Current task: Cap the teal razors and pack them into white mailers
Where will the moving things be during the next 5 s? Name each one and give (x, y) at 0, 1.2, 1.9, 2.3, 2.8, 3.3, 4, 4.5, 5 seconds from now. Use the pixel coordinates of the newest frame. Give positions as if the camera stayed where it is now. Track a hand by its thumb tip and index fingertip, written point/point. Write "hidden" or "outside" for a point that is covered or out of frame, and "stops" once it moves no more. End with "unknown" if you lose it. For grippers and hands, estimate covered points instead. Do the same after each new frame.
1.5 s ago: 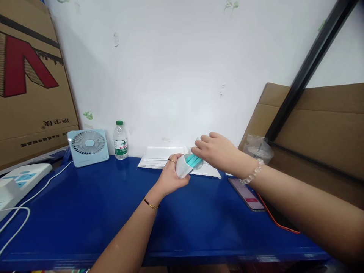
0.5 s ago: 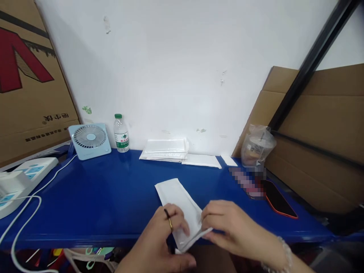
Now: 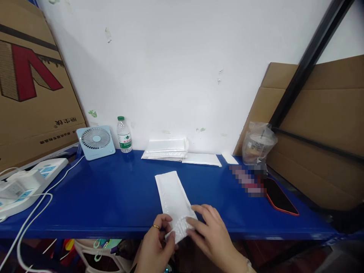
white bubble mailer: (175, 203) (203, 156) stops
white bubble mailer: (166, 146) (166, 144) (162, 175) (179, 155) (172, 152) (142, 157) (139, 183) stops
bunch of teal razors: hidden hidden hidden hidden hidden (196, 172) (194, 180) (202, 185) (203, 188)
left hand: (177, 229)/(173, 223) (173, 202)/(169, 190) (155, 165)/(163, 163) (191, 152)/(181, 146) (184, 149)/(177, 144) (142, 149)/(143, 147) (177, 177)/(172, 162) (212, 201)/(202, 178) (195, 173)/(193, 172)
right hand: (190, 233)/(186, 222) (190, 143)/(191, 146) (190, 174)/(185, 170) (200, 163)/(193, 163) (196, 163)/(195, 166) (205, 160)/(206, 168) (201, 165)/(202, 172) (213, 163)/(209, 163) (205, 175)/(203, 174)

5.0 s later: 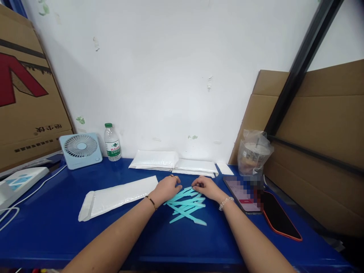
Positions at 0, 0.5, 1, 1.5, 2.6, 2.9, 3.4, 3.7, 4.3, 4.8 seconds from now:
left hand: (183, 187)/(181, 184) (180, 190)/(180, 191) (181, 188)/(181, 188) (181, 195)/(181, 194) (184, 191)/(182, 190) (188, 199)/(186, 199) (188, 193)/(186, 194) (186, 192)/(184, 195) (184, 185)/(182, 189) (180, 190)/(185, 187)
right hand: (194, 188)/(192, 187) (192, 190)/(193, 192) (197, 188)/(198, 188) (198, 196)/(200, 195) (203, 200)/(204, 196) (199, 198)/(201, 197) (198, 193)/(200, 192) (201, 191)/(203, 191) (198, 189)/(199, 191) (208, 206)/(206, 201)

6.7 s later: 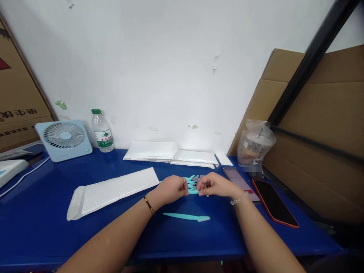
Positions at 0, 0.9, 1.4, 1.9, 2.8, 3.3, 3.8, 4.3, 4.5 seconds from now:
left hand: (187, 193)/(186, 194) (188, 189)/(184, 189) (181, 169)/(181, 174) (181, 170)/(181, 173) (179, 177)/(178, 175) (175, 182)/(175, 184) (175, 177)/(175, 178) (179, 178)/(178, 179) (176, 177)/(176, 175)
right hand: (200, 195)/(198, 192) (201, 187)/(196, 182) (210, 163)/(208, 164) (202, 170)/(199, 168) (201, 174)/(197, 174) (202, 181)/(202, 180) (198, 179)/(199, 179) (192, 176)/(191, 174) (199, 174)/(199, 174)

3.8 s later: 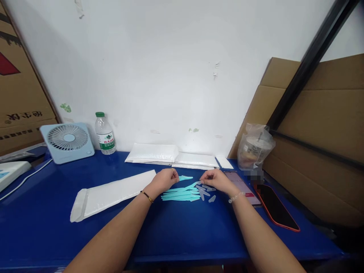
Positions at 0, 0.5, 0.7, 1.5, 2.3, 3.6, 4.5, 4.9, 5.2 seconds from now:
left hand: (178, 180)/(177, 181) (181, 180)/(180, 181) (178, 180)/(178, 178) (179, 184)/(180, 187) (182, 180)/(182, 178) (182, 180)/(181, 181) (186, 188)/(183, 189) stops
right hand: (200, 181)/(201, 182) (195, 179)/(193, 177) (201, 176)/(201, 177) (204, 178)/(202, 179) (200, 182)/(200, 180) (196, 181)/(194, 180) (204, 186)/(206, 186) (202, 187)/(204, 188) (200, 187)/(202, 188)

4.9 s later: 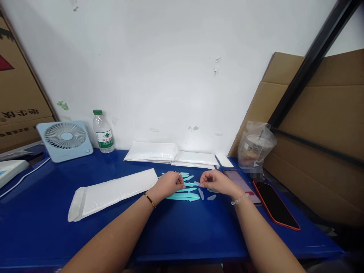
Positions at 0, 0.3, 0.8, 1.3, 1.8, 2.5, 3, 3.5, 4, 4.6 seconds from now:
right hand: (201, 185)/(203, 186) (200, 186)/(201, 186) (202, 194)/(200, 193) (202, 185)/(200, 186) (203, 184)/(197, 182) (196, 187)/(194, 187) (212, 189)/(211, 188) (201, 177)/(200, 174) (201, 178)/(202, 178) (217, 189)/(219, 187)

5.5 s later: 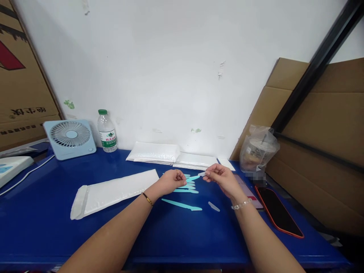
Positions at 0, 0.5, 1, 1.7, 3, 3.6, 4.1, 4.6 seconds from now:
white bubble mailer: (115, 193) (115, 193) (115, 193) (115, 193) (115, 193) (122, 191) (161, 183) (179, 201)
bunch of teal razors: (186, 185) (186, 185) (186, 185) (187, 185) hidden outside hidden hidden
clear plastic razor cap: (214, 207) (214, 206) (205, 192) hidden hidden hidden hidden hidden
left hand: (189, 184)/(185, 182) (189, 199)/(190, 185) (185, 193)/(186, 196) (182, 198)/(180, 176) outside (133, 203)/(131, 174) (152, 168)/(160, 169) unknown
right hand: (207, 172)/(208, 172) (212, 204)/(212, 197) (207, 196)/(208, 197) (194, 201)/(190, 174) outside (222, 208)/(219, 206) (217, 227)/(206, 236) (180, 212)/(180, 211)

